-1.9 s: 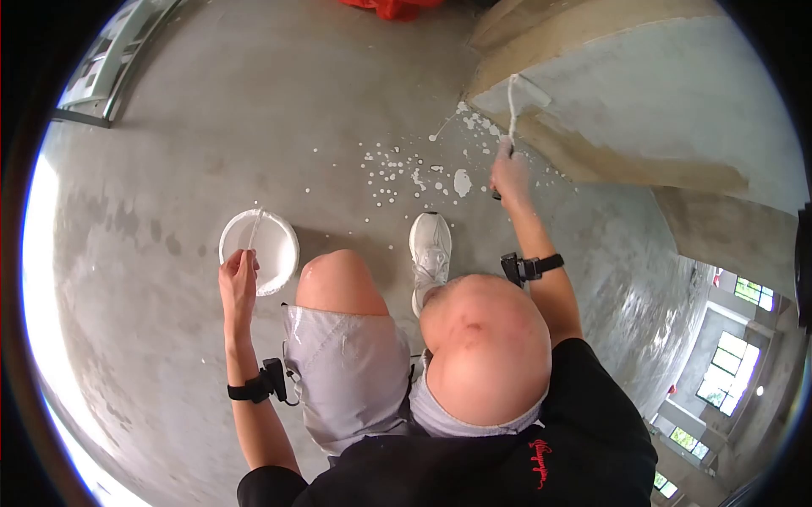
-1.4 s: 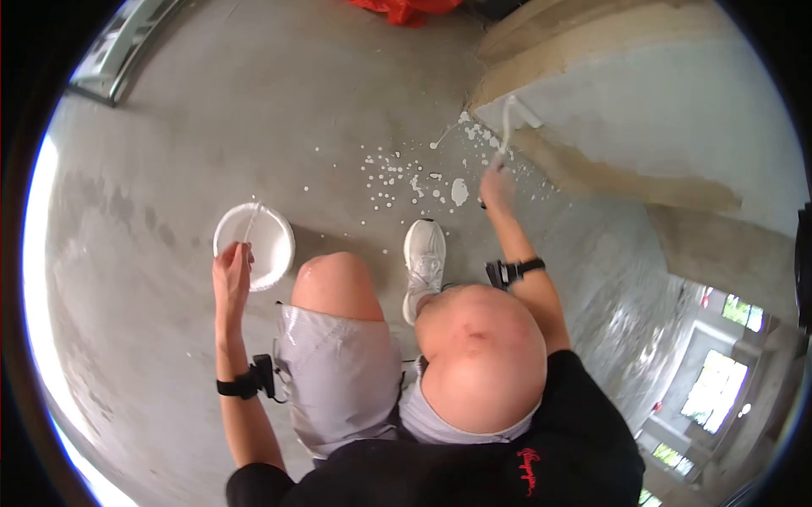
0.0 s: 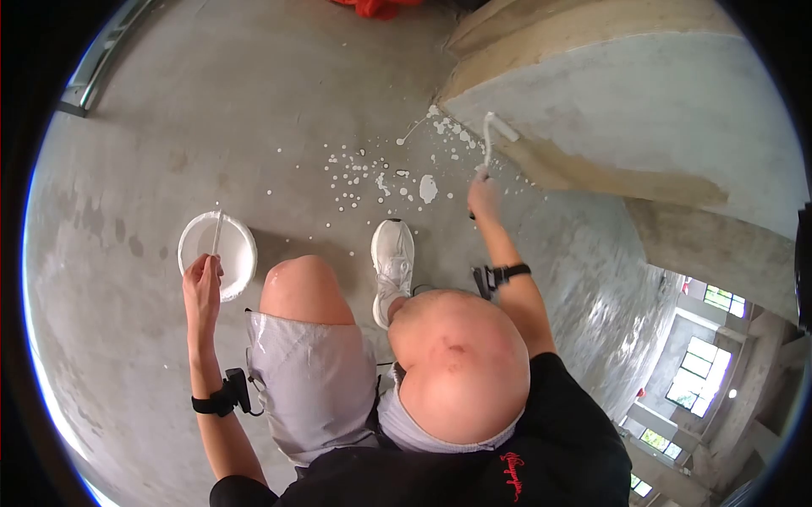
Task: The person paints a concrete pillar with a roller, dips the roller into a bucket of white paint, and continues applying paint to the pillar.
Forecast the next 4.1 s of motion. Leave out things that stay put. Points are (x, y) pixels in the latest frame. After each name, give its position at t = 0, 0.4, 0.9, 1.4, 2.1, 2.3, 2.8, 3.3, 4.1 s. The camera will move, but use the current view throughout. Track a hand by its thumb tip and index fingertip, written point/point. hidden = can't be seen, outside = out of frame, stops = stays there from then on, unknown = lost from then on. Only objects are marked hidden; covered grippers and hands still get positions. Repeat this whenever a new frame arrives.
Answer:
small paint roller: (488, 144) (532, 147) (527, 163) (417, 204) (299, 247) (299, 239) stops
white paint bucket: (217, 256) (217, 256) (223, 255) (247, 245) (265, 228) stops
left hand: (212, 253)/(216, 274) (218, 252)/(220, 273) (217, 248)/(225, 263) (235, 229)/(238, 243) (246, 205)/(247, 220) (241, 209)/(244, 224) stops
right hand: (483, 168)/(475, 189) (520, 172)/(513, 192) (522, 181)/(512, 200) (456, 238)/(463, 246) (329, 260)/(359, 249) (327, 251)/(354, 243) (324, 246)/(344, 235) (333, 252)/(341, 246) (331, 248)/(340, 240)

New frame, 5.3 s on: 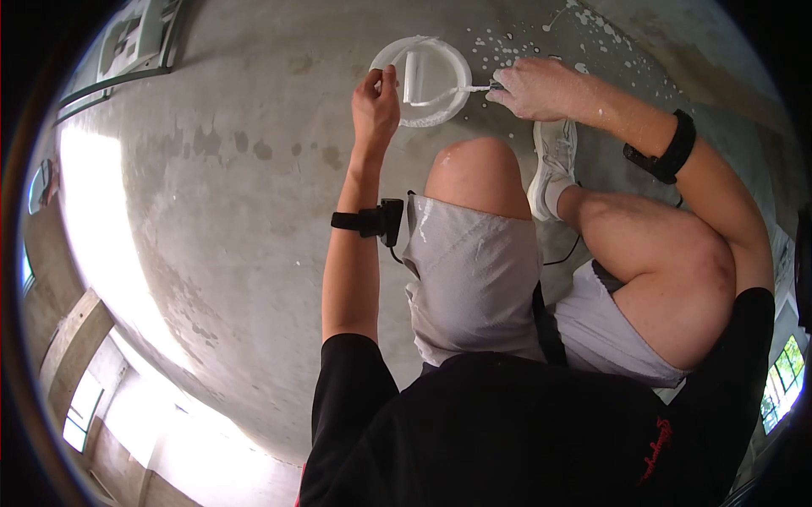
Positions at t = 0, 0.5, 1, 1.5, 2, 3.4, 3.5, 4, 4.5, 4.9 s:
small paint roller: (457, 90) (493, 102) (514, 108) (497, 99) (496, 92) (714, 67) (716, 62) (721, 51) (683, 50) (718, 47)
white paint bucket: (420, 81) (420, 79) (423, 75) (423, 74) (423, 71) (432, 69) stops
left hand: (393, 66)/(395, 85) (389, 65)/(392, 82) (394, 64)/(397, 81) (396, 63)/(397, 81) (397, 59)/(397, 77) (397, 53)/(397, 74) stops
right hand: (494, 94)/(514, 89) (544, 112)/(555, 107) (573, 121)/(582, 112) (550, 113)/(562, 106) (547, 105)/(557, 100) (707, 94)/(697, 105) (710, 88)/(700, 99) (710, 74)/(700, 87) (676, 71)/(668, 84) (710, 69)/(701, 80)

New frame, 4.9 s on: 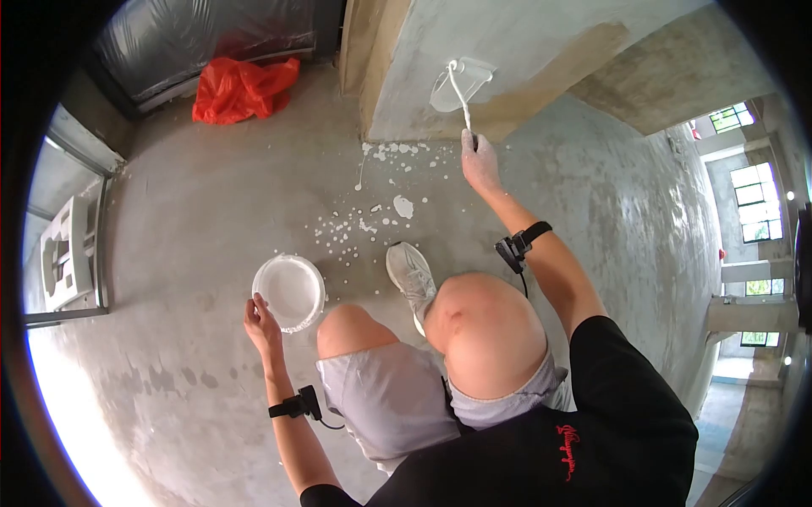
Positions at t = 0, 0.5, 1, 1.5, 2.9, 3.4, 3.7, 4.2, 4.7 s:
small paint roller: (463, 101) (470, 97) (434, 140) (431, 160) (411, 155) (482, 98) (507, 83) (457, 133) (461, 127)
right hand: (465, 132)/(468, 145) (470, 132)/(474, 146) (437, 164)/(443, 178) (434, 174)/(441, 193) (417, 167)/(424, 185) (493, 122)/(492, 142) (513, 106)/(510, 127) (463, 154)/(470, 167) (465, 153)/(472, 165)

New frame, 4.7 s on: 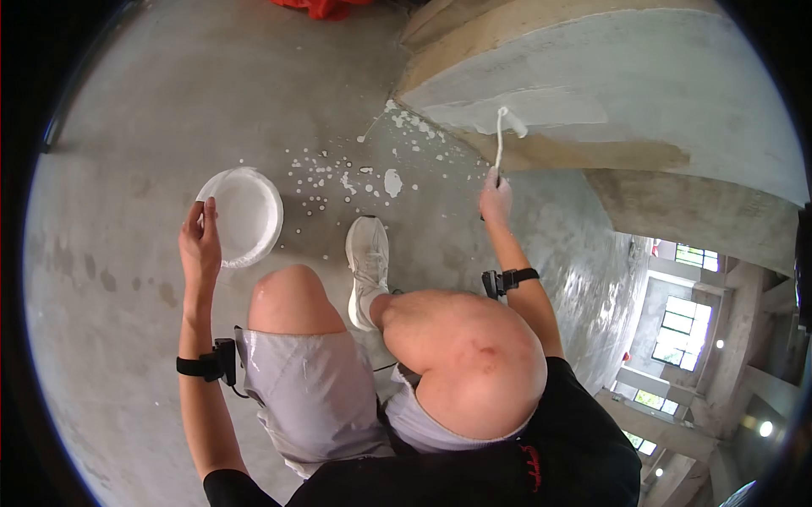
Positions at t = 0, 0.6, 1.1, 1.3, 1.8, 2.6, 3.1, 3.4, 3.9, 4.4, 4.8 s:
small paint roller: (500, 146) (530, 105) (523, 74) (489, 92) (533, 72) (493, 96) (436, 119) (449, 116) (441, 121) (452, 125) (418, 136)
left hand: (210, 200)/(211, 218) (220, 203)/(217, 223) (224, 202)/(221, 223) (224, 203)/(221, 224) (222, 202)/(221, 220) (222, 201)/(220, 221) (222, 201)/(221, 221) (223, 199)/(221, 219) (225, 199)/(224, 218) stops
right hand: (491, 171)/(486, 184) (514, 141)/(495, 149) (503, 98)/(483, 106) (473, 118)/(454, 129) (518, 97)/(494, 106) (483, 122)/(460, 132) (432, 141)/(417, 157) (443, 137)/(426, 151) (437, 141)/(423, 158) (445, 146)/(431, 162) (418, 149)/(409, 163)

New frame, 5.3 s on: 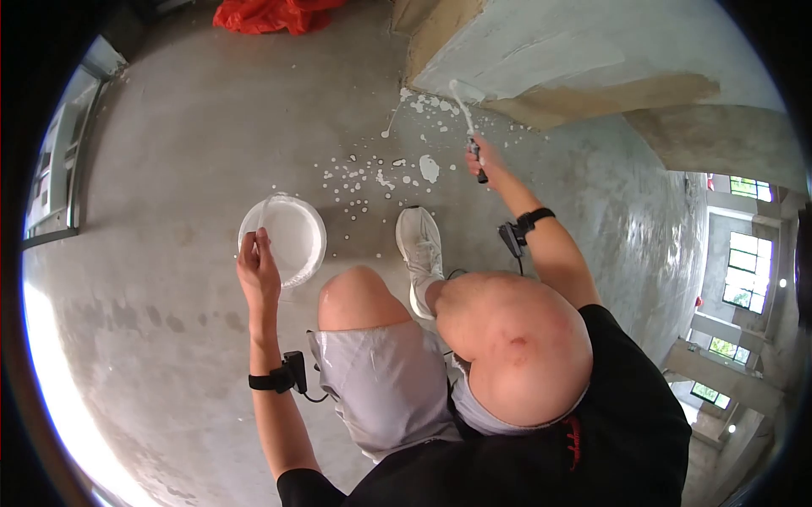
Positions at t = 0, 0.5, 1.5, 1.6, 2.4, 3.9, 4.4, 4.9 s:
small paint roller: (468, 119) (528, 108) (509, 126) (526, 120) (709, 88) (720, 75) (710, 75) hidden
left hand: (262, 232)/(267, 248) (266, 227)/(271, 243) (274, 228)/(277, 243) (274, 227)/(278, 242) (301, 231)/(302, 242) (317, 238)/(315, 254) (288, 234)/(292, 251) (300, 233)/(301, 250)
right hand: (473, 134)/(468, 150) (535, 131)/(524, 150) (515, 141)/(507, 159) (533, 138)/(523, 158) (709, 109)/(690, 119) (715, 100)/(694, 107) (703, 101)/(683, 109) (748, 87)/(728, 92)

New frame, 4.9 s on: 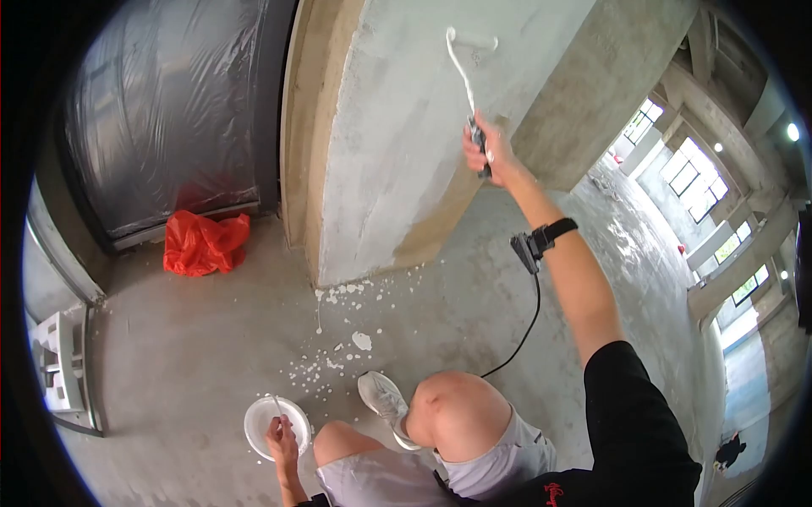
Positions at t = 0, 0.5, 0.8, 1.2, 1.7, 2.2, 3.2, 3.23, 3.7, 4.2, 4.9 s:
small paint roller: (467, 89) (414, 202) (388, 258) (392, 229) (370, 230) (369, 263) (362, 299) (362, 299) (378, 274) (410, 228) (393, 288)
left hand: (282, 416)/(289, 428) (278, 418)/(285, 430) (271, 420)/(279, 433) (273, 419)/(281, 432) (279, 419)/(286, 433) (265, 427)/(274, 441) (261, 427)/(273, 440) (261, 427)/(273, 440) (261, 425)/(273, 439) (278, 419)/(287, 433) (262, 424)/(273, 438)
right hand: (478, 111)/(468, 138) (425, 222)/(420, 246) (398, 272)/(400, 294) (403, 249)/(402, 270) (379, 253)/(377, 272) (380, 278)/(379, 299) (369, 303)/(370, 318) (368, 303)/(370, 318) (390, 285)/(390, 304) (425, 242)/(422, 264) (400, 295)/(402, 309)

